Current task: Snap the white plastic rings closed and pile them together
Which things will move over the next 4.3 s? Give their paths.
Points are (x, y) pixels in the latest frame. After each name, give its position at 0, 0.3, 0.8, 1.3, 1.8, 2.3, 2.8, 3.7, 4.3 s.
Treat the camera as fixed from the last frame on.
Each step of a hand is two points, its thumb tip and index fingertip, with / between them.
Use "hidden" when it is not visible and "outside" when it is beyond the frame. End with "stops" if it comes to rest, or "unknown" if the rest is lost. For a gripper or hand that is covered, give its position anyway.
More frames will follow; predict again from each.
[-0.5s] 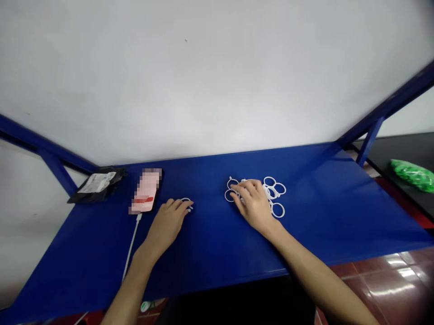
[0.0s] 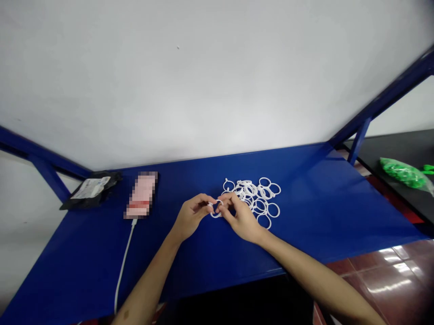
white plastic ring: (216, 209) (219, 216) (218, 214) (219, 218) (219, 217) (232, 194) hidden hidden hidden
left hand: (214, 206)/(215, 203) (215, 213)/(216, 210) (216, 208)/(216, 202) (214, 206)/(213, 209) (213, 208)/(211, 210) (216, 201)/(215, 199) (210, 199)/(212, 194) (201, 189)/(198, 181) (201, 185)/(201, 177)
right hand: (221, 207)/(218, 201) (218, 209)/(218, 210) (220, 206)/(219, 205) (219, 214)/(214, 214) (220, 212)/(216, 213) (233, 190)/(230, 188) (224, 201)/(219, 196) (200, 248)/(198, 220) (200, 244)/(199, 221)

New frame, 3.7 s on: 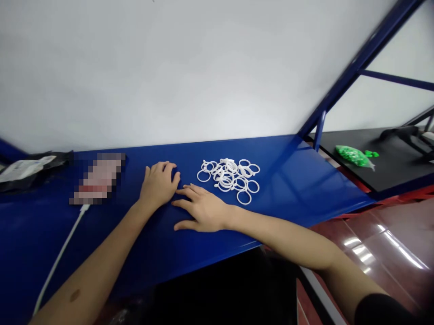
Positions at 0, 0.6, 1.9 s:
left hand: (178, 173)/(176, 166) (178, 169)/(178, 163) (195, 182)/(197, 183)
right hand: (174, 230)/(173, 202) (174, 227)/(174, 203) (171, 228)/(176, 224)

